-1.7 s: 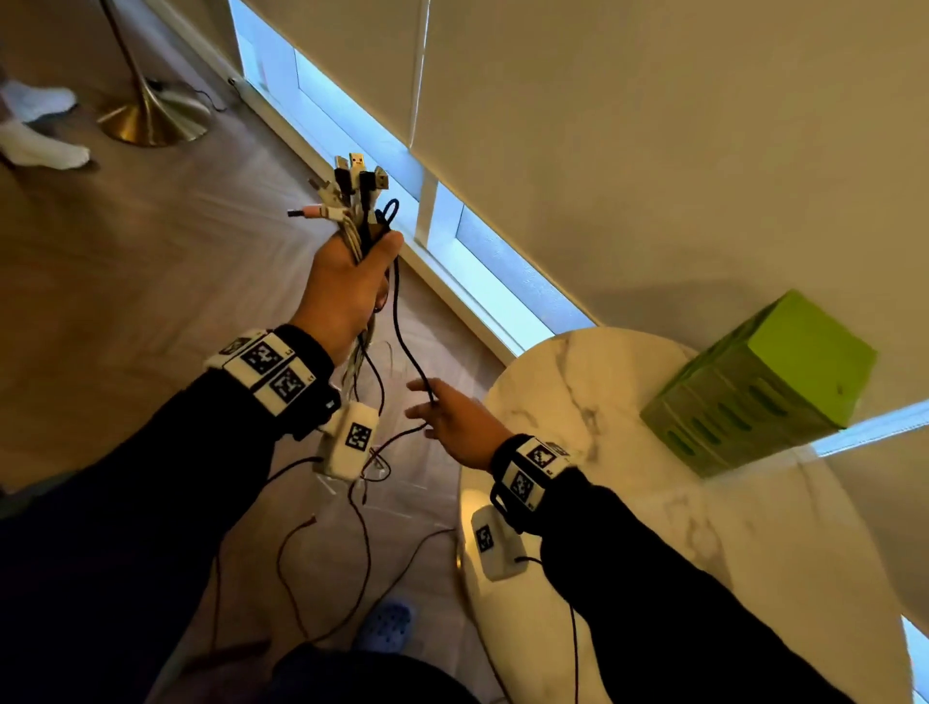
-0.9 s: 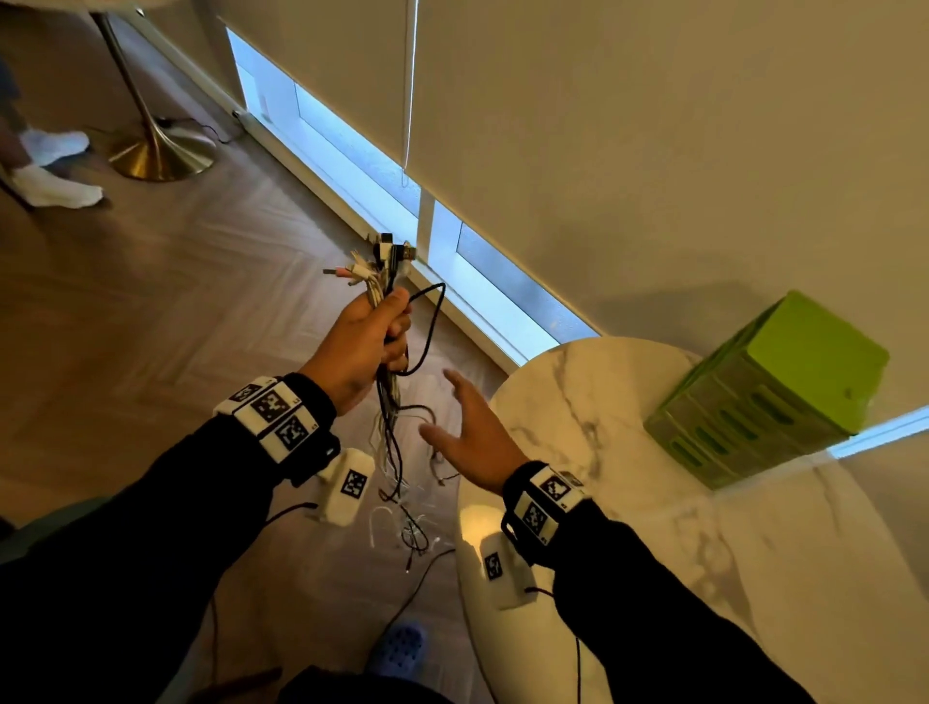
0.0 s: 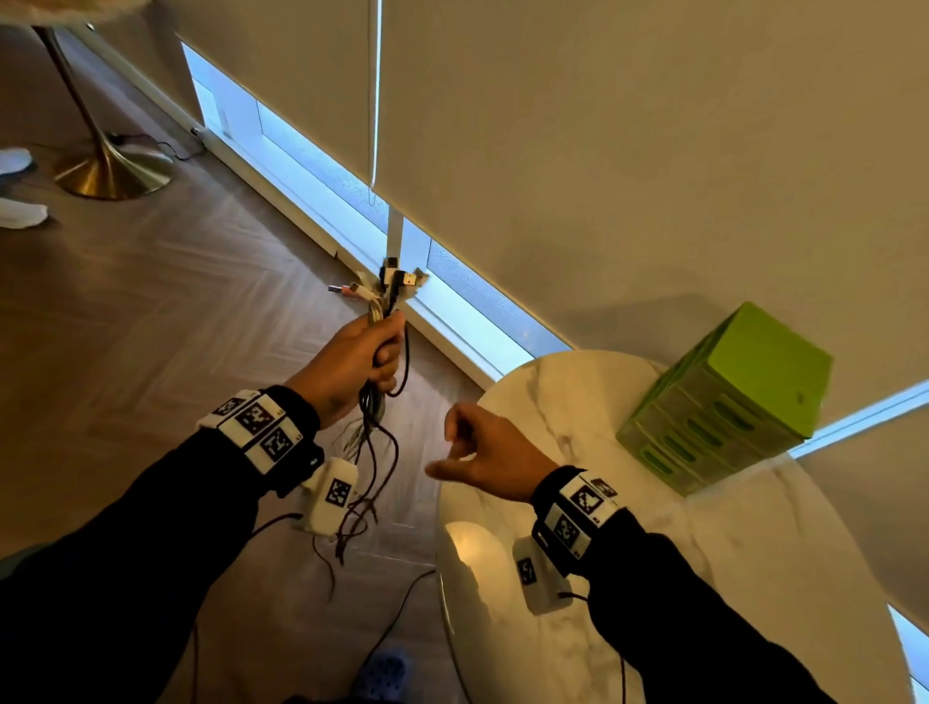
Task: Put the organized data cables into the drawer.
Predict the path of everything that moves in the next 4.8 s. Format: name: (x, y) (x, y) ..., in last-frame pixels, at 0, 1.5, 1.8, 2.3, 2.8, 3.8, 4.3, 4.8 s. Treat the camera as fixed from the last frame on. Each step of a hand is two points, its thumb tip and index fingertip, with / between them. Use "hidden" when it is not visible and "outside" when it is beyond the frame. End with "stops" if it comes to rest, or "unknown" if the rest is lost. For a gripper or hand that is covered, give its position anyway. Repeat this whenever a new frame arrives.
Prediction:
bundle of white and black data cables: (373, 370) (417, 415) (442, 412) (437, 390) (478, 436) (653, 501) (831, 627) outside
left hand: (399, 314)/(393, 338) (479, 370)/(479, 375) (461, 411)/(479, 357) (435, 389)/(429, 376) (406, 443)/(391, 441) (664, 547)/(640, 548) (776, 633)/(720, 623) (813, 677)/(754, 647)
right hand: (425, 463)/(448, 441) (407, 402)/(395, 419) (426, 378)/(409, 382) (444, 369)/(431, 413) (540, 366)/(571, 384) (677, 409)/(710, 454) outside (928, 580)/(904, 586)

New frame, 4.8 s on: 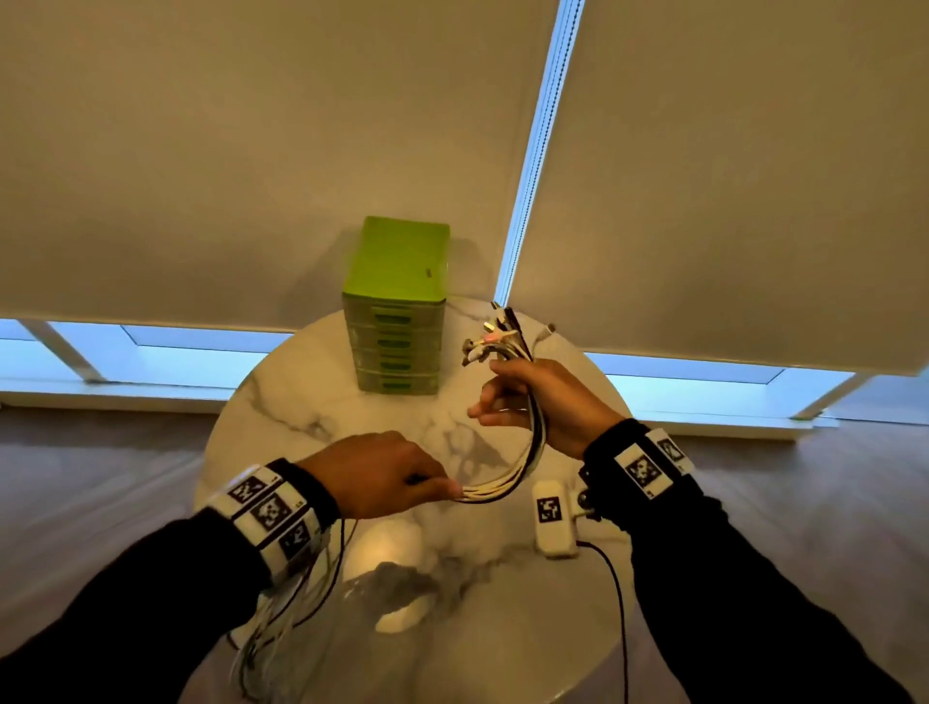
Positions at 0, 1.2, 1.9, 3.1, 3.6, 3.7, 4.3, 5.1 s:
bundle of white and black data cables: (515, 472) (443, 439) (401, 448) (464, 404) (477, 399) (471, 407) (419, 471) (460, 424)
left hand: (461, 488)/(449, 491) (416, 458)/(416, 450) (382, 422)/(396, 393) (445, 481)/(434, 499) (433, 534)/(416, 524) (423, 518)/(409, 509) (408, 498)/(413, 488) (389, 468)/(369, 463)
right hand: (491, 364)/(481, 379) (451, 397)/(422, 421) (371, 505)/(391, 496) (438, 371)/(421, 403) (441, 374)/(471, 387) (437, 395)/(466, 406) (397, 533)/(393, 505) (456, 458)/(460, 465)

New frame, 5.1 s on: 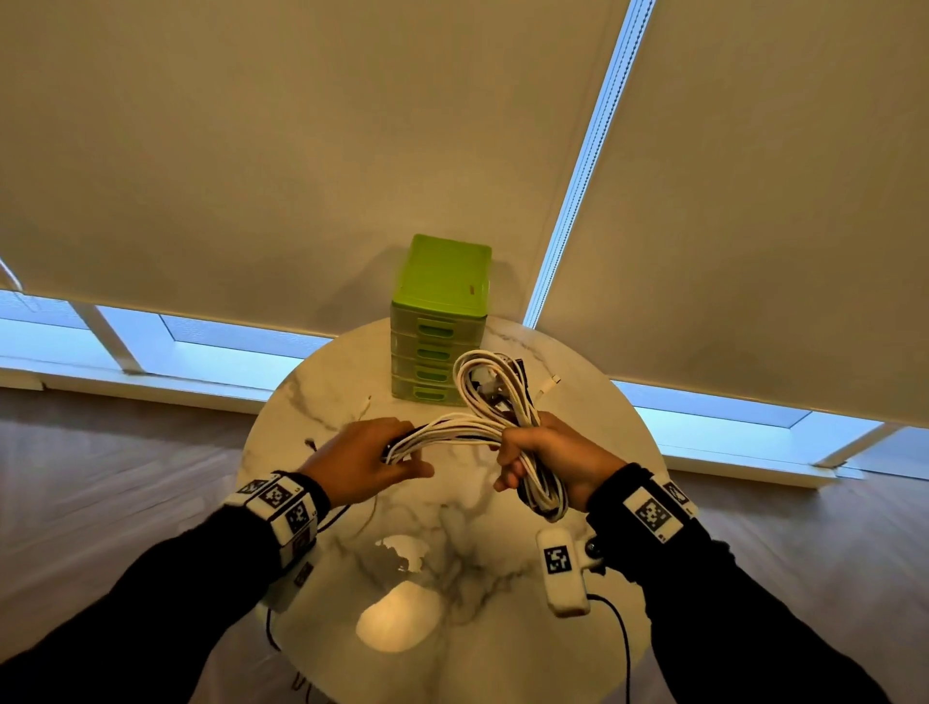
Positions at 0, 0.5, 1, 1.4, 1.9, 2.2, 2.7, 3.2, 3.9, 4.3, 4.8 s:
bundle of white and black data cables: (505, 428) (488, 453) (493, 440) (474, 438) (490, 441) (488, 436) (525, 418) (520, 420) (569, 385) (485, 441) (473, 469)
left hand: (435, 465)/(415, 459) (436, 412)/(449, 388) (450, 408)/(473, 399) (451, 395)/(466, 386) (476, 404)/(472, 389) (528, 430)/(463, 362) (503, 519)/(510, 452) (478, 512)/(480, 496) (437, 463)/(447, 502) (442, 441)/(459, 451) (453, 456)/(468, 442)
right hand: (500, 460)/(507, 464) (455, 479)/(467, 467) (467, 459)/(469, 435) (442, 484)/(433, 440) (458, 476)/(456, 464) (464, 464)/(457, 455) (488, 432)/(489, 427) (491, 429)/(500, 435) (529, 384)/(526, 395) (443, 456)/(443, 441) (443, 495)/(424, 471)

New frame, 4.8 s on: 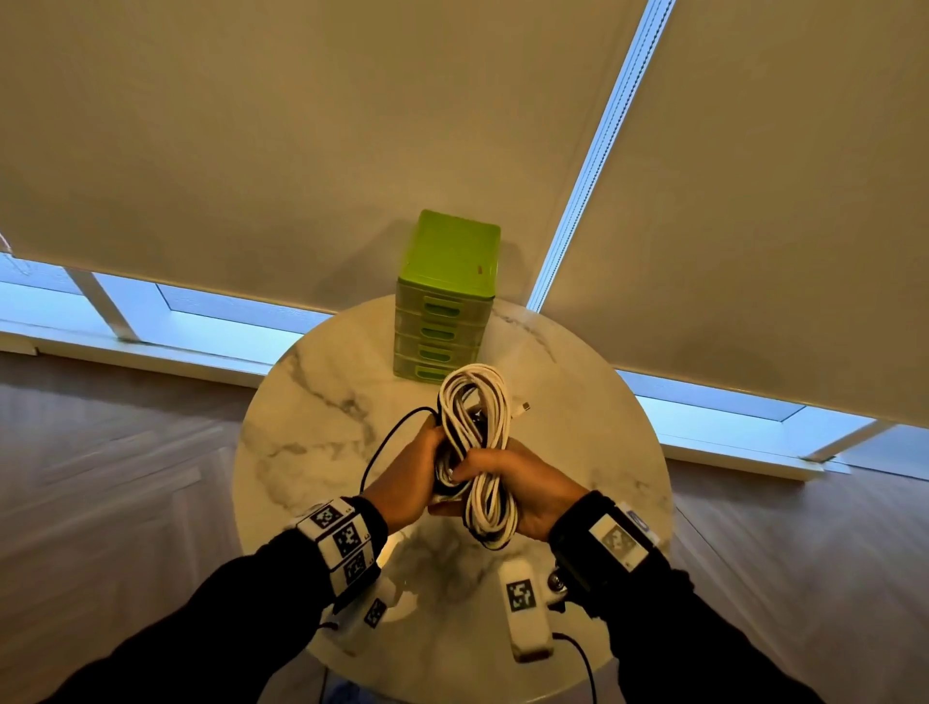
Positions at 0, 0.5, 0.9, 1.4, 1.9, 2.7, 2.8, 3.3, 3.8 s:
bundle of white and black data cables: (479, 450) (492, 445) (521, 431) (503, 459) (516, 441) (488, 456) (492, 452) (565, 394) (512, 448)
left hand: (459, 436)/(474, 422) (454, 429)/(460, 450) (464, 429)/(472, 422) (472, 470)/(458, 455) (430, 406)/(440, 425) (444, 380)/(489, 389) (449, 380)/(487, 385) (474, 487)/(468, 517) (441, 384)/(457, 399)
right hand: (449, 474)/(430, 450) (465, 478)/(452, 453) (491, 453)/(481, 429) (481, 492)/(459, 467) (493, 474)/(478, 444) (459, 485)/(453, 455) (458, 479)/(454, 450) (527, 405)/(517, 395) (492, 485)/(480, 456)

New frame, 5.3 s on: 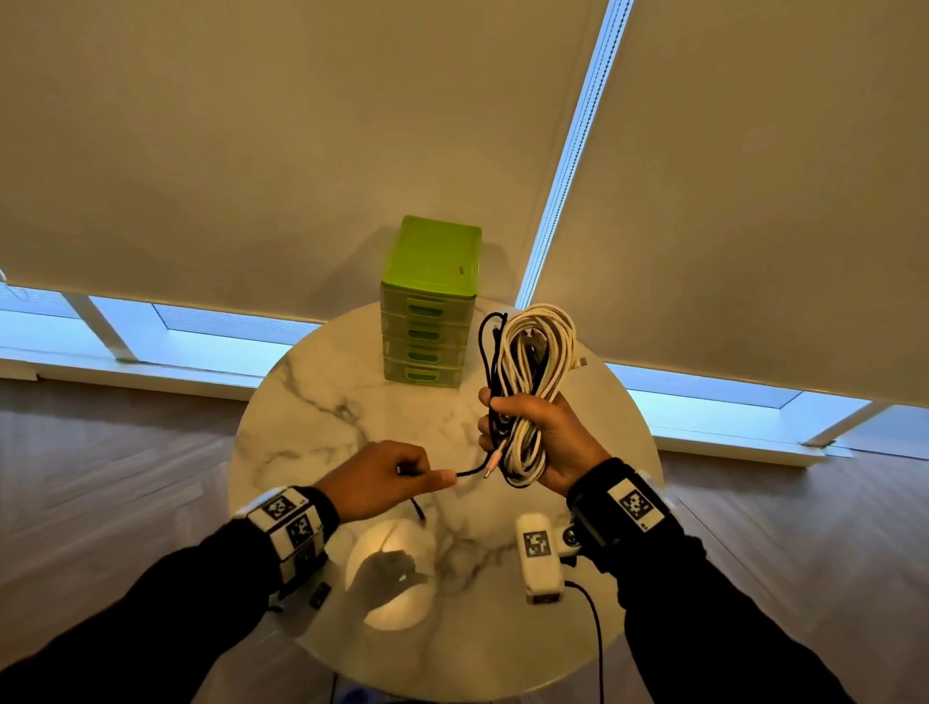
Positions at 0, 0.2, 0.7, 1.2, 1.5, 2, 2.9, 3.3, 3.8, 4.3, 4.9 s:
bundle of white and black data cables: (525, 389) (526, 415) (460, 439) (472, 434) (471, 427) (452, 428) (477, 424) (486, 445) (472, 476) (433, 429) (406, 399)
translucent drawer with green handle: (421, 376) (421, 376) (421, 376) (421, 376) (421, 376) (421, 376) (423, 376) (420, 384) (409, 422) stops
left hand: (452, 475)/(415, 491) (416, 441)/(381, 446) (411, 376)/(461, 379) (417, 372)/(456, 372) (494, 424)/(431, 358) (462, 407)/(445, 388) (413, 371)/(426, 378) (409, 379)/(421, 387) (389, 453)/(403, 460) (374, 437)/(364, 436) (373, 445)/(371, 432)
right hand: (488, 405)/(485, 395) (493, 440)/(492, 420) (428, 467)/(435, 409) (444, 472)/(448, 414) (456, 462)/(481, 384) (440, 471)/(450, 408) (472, 459)/(470, 407) (479, 481)/(478, 436) (457, 512)/(463, 450) (427, 459)/(447, 421) (393, 411)/(446, 382)

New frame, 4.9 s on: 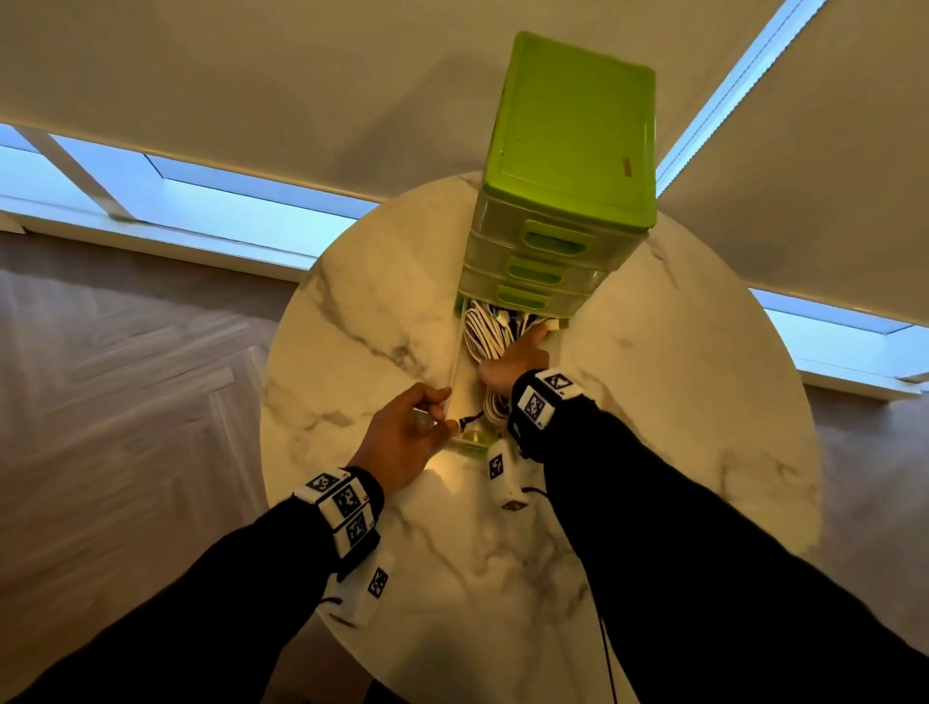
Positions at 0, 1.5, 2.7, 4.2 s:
bundle of white and black data cables: (493, 348) (497, 367) (499, 341) (514, 314)
translucent drawer with green handle: (493, 380) (493, 380) (502, 361) (504, 333)
left hand: (453, 423)/(449, 402) (486, 339)/(491, 322) (478, 289)/(464, 254) (496, 293)/(468, 245)
right hand: (476, 366)/(550, 326) (454, 463)/(497, 348) (484, 415)/(504, 327) (534, 358)/(518, 329)

